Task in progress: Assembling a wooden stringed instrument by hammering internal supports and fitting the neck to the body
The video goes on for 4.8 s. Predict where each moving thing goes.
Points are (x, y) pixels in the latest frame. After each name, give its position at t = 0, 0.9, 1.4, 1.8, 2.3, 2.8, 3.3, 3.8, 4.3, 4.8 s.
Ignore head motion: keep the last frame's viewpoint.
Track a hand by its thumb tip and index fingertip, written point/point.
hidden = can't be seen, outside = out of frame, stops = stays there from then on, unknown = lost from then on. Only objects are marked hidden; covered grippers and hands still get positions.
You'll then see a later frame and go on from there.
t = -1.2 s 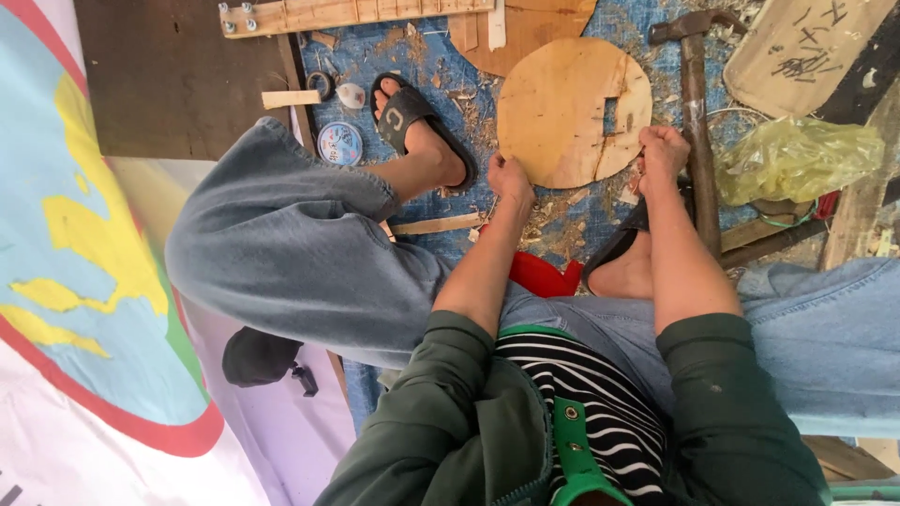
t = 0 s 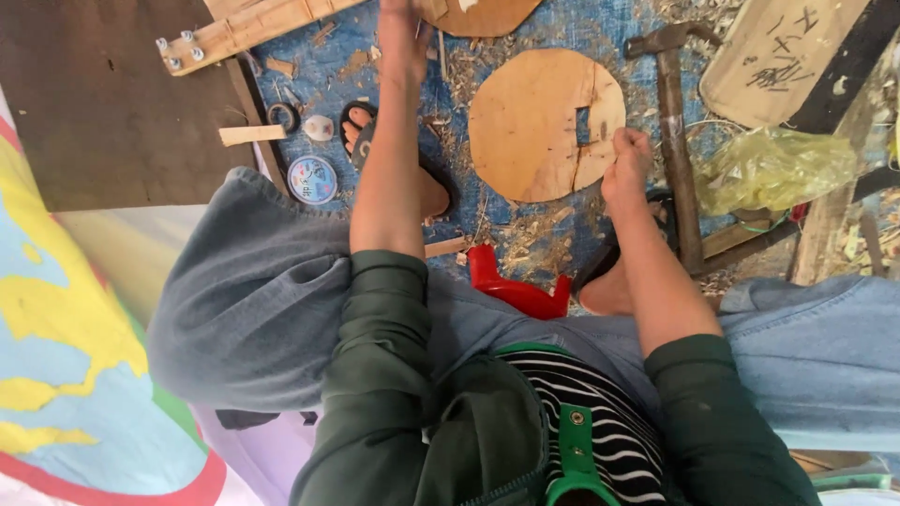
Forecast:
yellow plastic bag: (773, 167) (773, 167) (773, 167) (761, 153) (691, 155) (606, 149) (599, 144) (621, 156) (618, 148) (600, 157)
left hand: outside (520, 132)/(509, 97) (521, 135)/(516, 112) (551, 120)/(544, 103) (576, 91)/(595, 82) (543, 106)/(564, 100) (516, 104)/(539, 82) (571, 141)/(584, 85) (554, 128)/(568, 98) (524, 118)/(529, 118)
right hand: (621, 129)/(621, 137) (658, 106)/(657, 109) (817, 191)/(827, 133) (790, 100)/(795, 102) (715, 94)/(715, 92) (660, 63)/(662, 71) (657, 58)/(659, 64) (644, 108)/(641, 104) (667, 93)/(669, 96) (645, 105)/(649, 109)

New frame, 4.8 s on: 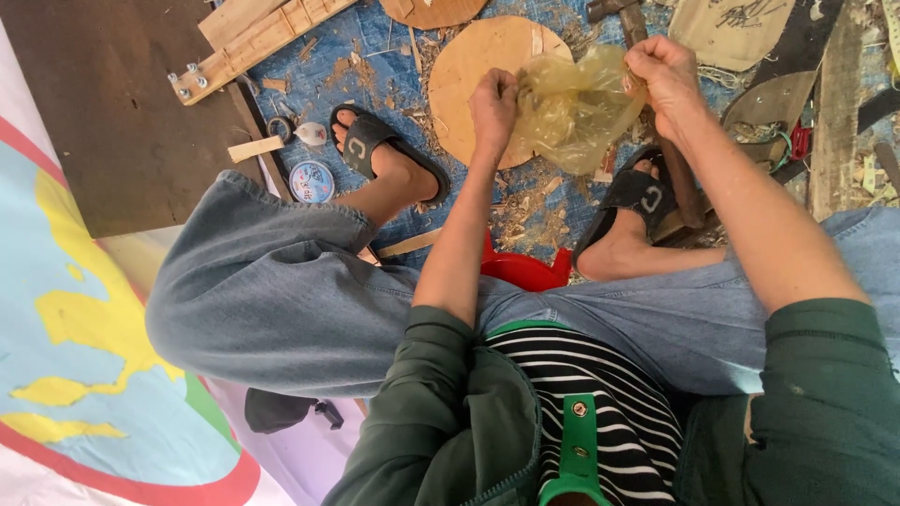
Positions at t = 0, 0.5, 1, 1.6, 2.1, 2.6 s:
yellow plastic bag: (579, 105) (563, 102) (553, 102) (637, 106) hidden hidden
left hand: (510, 90)/(513, 89) (505, 80)/(510, 76) (494, 84)/(496, 68) (589, 34)/(587, 1) (522, 19)/(521, 8) (512, 32)/(510, 25)
right hand: (625, 55)/(629, 58) (629, 61)/(628, 64) (612, 69)/(610, 69) (639, 51)/(633, 46) unknown

